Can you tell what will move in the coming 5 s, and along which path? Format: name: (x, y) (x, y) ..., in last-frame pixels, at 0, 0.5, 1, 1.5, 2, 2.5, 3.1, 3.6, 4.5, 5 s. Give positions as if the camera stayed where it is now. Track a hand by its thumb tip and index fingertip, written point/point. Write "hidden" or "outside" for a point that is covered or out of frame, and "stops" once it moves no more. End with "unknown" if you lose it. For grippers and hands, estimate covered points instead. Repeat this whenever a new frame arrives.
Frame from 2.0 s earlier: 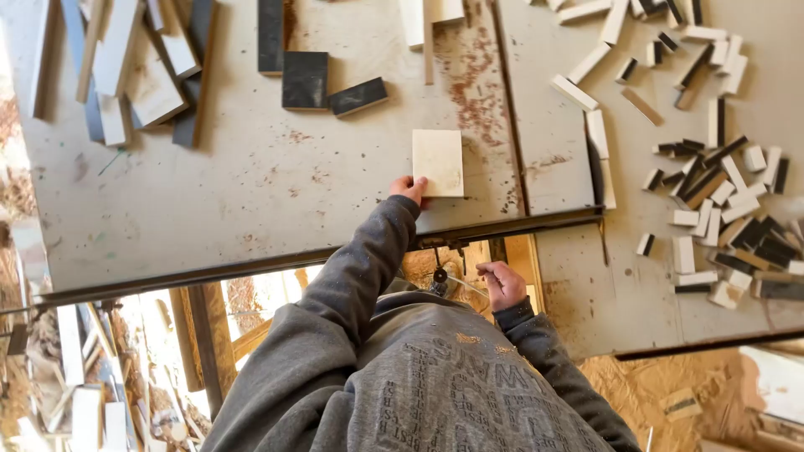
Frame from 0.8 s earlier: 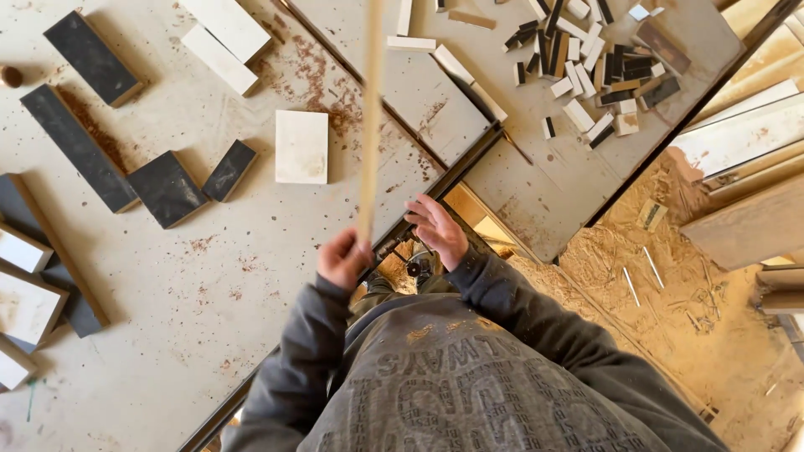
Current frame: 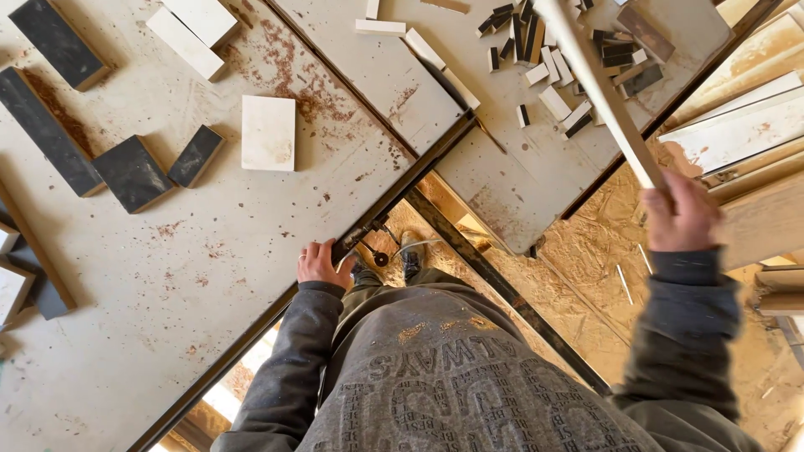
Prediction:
long thin wooden stick: (601, 90) (607, 151) (523, 59) (506, 19) outside outside (453, 2) (404, 14) (210, 55) (210, 55)
long white-faced wooden strip: (5, 237) (5, 237) (5, 237) (5, 237) (5, 237) (5, 237) (5, 237) (5, 237) (5, 237) outside
left hand: (351, 257)/(333, 241) (343, 259)/(333, 245) (346, 263)/(338, 246) (350, 265)/(338, 250) (354, 265)/(341, 251) (355, 262)/(342, 247) (355, 262)/(343, 248) (331, 245)/(326, 236) (181, 122)/(154, 118) (17, 188)/outside
right hand: (648, 186)/(659, 177) (702, 211)/(694, 197) (588, 105)/(600, 89) (569, 75)/(578, 65) (555, 23)/(567, 8) (509, 7)/outside (499, 30)/(509, 20) (453, 99)/(455, 90) (315, 214)/(305, 200) (314, 206)/(304, 204)

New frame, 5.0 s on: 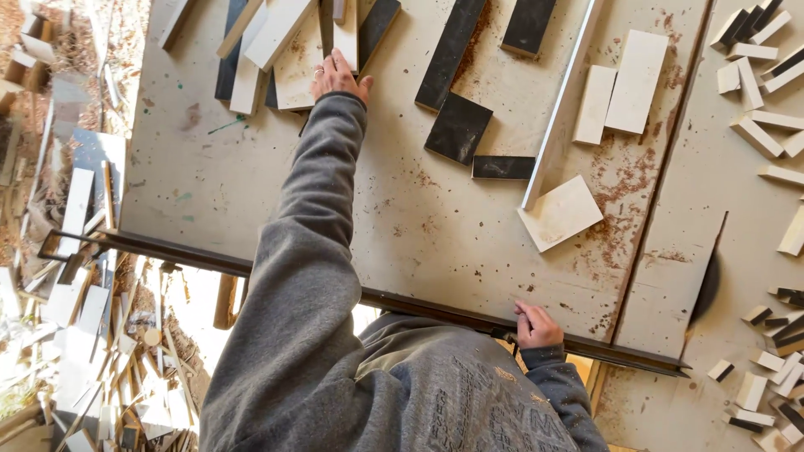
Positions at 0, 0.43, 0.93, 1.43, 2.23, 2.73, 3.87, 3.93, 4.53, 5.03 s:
long white-faced wooden strip: (345, 35) (337, 5) (366, 67) (609, 286) (601, 336) (669, 361) (653, 375) (653, 376) (651, 371) (656, 370)
left hand: (370, 79)/(336, 48) (348, 35)/(348, 47) (364, 201)/(379, 183) (481, 382)/(496, 349) (508, 336)/(532, 315) (570, 354)/(596, 336) (551, 393)/(569, 344) (547, 388)/(568, 343) (548, 383)/(569, 341) (550, 382)/(572, 341)
right hand: (524, 313)/(518, 302) (525, 311)/(519, 301) (523, 307)/(523, 293) (662, 344)/(673, 312) (633, 366)/(639, 354) (641, 356)/(659, 346) (668, 386)/(667, 375) stops

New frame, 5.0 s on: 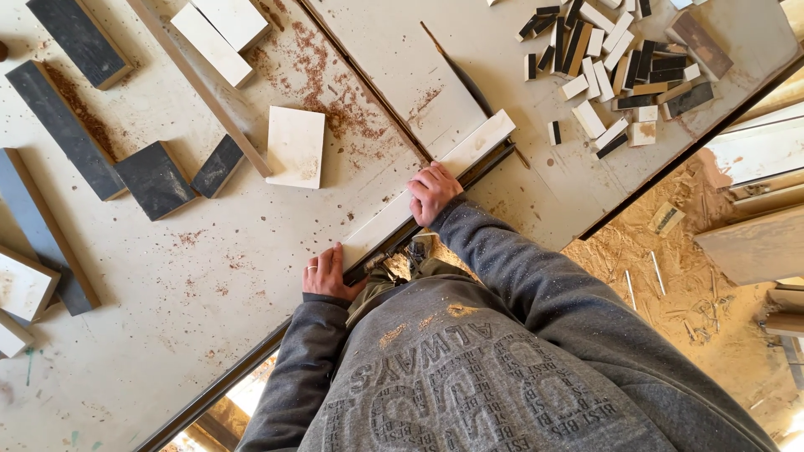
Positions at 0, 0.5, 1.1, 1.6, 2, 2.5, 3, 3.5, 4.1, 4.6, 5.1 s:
right hand: (419, 193)/(412, 187) (419, 191)/(413, 184) (416, 185)/(409, 180) (415, 181)/(410, 176) (421, 198)/(416, 193) (425, 209)/(415, 200) (424, 203)/(415, 196) (424, 197)/(415, 191) (420, 190)/(413, 186) (415, 182)/(409, 179) (419, 198)/(414, 194)

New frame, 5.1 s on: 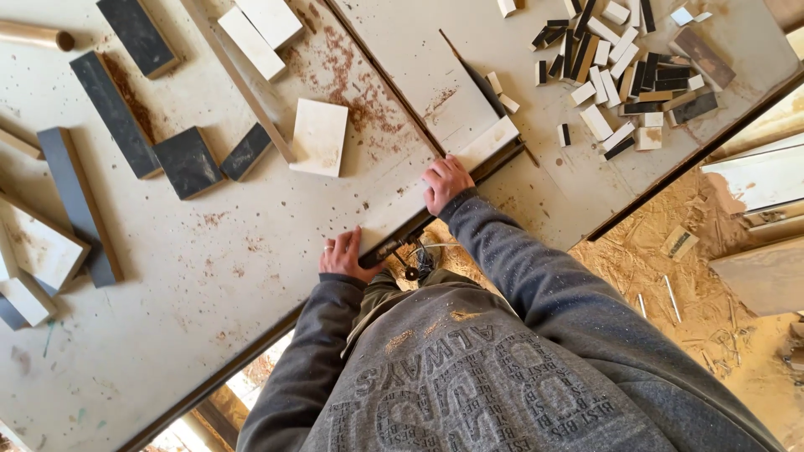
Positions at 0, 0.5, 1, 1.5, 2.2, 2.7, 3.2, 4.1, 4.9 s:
long white-faced wooden strip: (436, 186) (440, 189) (439, 186) (442, 182) (441, 176) (435, 175) (435, 178) (451, 197) (450, 185)
left hand: (384, 266)/(356, 228) (375, 273)/(358, 229) (375, 270)/(357, 228) (381, 265)/(359, 224) (381, 261)/(360, 221) (380, 256)/(359, 218) (380, 259)/(360, 221) (385, 283)/(375, 240) (388, 270)/(376, 230)
right hand: (433, 184)/(429, 180) (430, 196)/(423, 187) (430, 192)/(423, 186) (432, 187)/(424, 180) (433, 183)/(425, 178) (428, 177)/(422, 174) (429, 178)/(425, 174) (439, 206)/(430, 198) (438, 195)/(430, 189)

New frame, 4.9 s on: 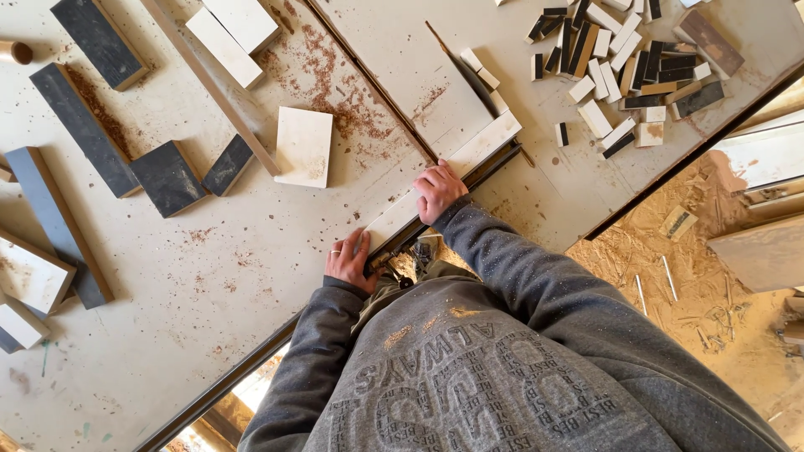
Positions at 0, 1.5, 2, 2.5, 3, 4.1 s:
long white-faced wooden strip: (438, 181) (433, 184) (441, 207) (448, 200) (446, 201) (436, 188)
grey sliding saw table with metal fence: (187, 212) (191, 221) (191, 236) (192, 236) (192, 235) (189, 223)
left hand: (380, 270)/(365, 231) (377, 269)/(365, 233) (384, 290)/(371, 253) (381, 290)/(378, 251) (383, 288)/(380, 252) (383, 274)/(377, 238)
right hand: (427, 192)/(418, 186) (422, 187)/(417, 183) (431, 213)/(424, 207) (432, 214)/(423, 206) (431, 214)/(423, 207) (425, 198)/(417, 193)

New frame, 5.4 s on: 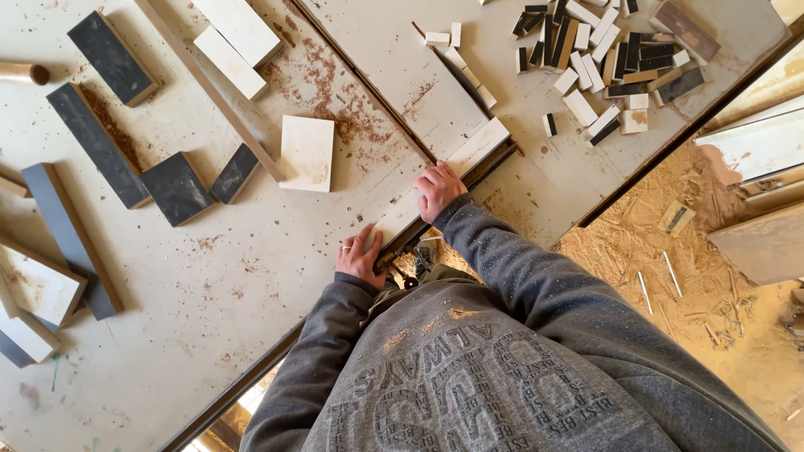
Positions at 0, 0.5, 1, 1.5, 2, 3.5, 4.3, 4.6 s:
left hand: (386, 266)/(379, 233) (379, 272)/(383, 236) (375, 272)/(384, 236) (375, 270)/(384, 233) (379, 265)/(383, 230) (384, 268)/(384, 236) (368, 275)/(385, 235) (370, 274)/(385, 235)

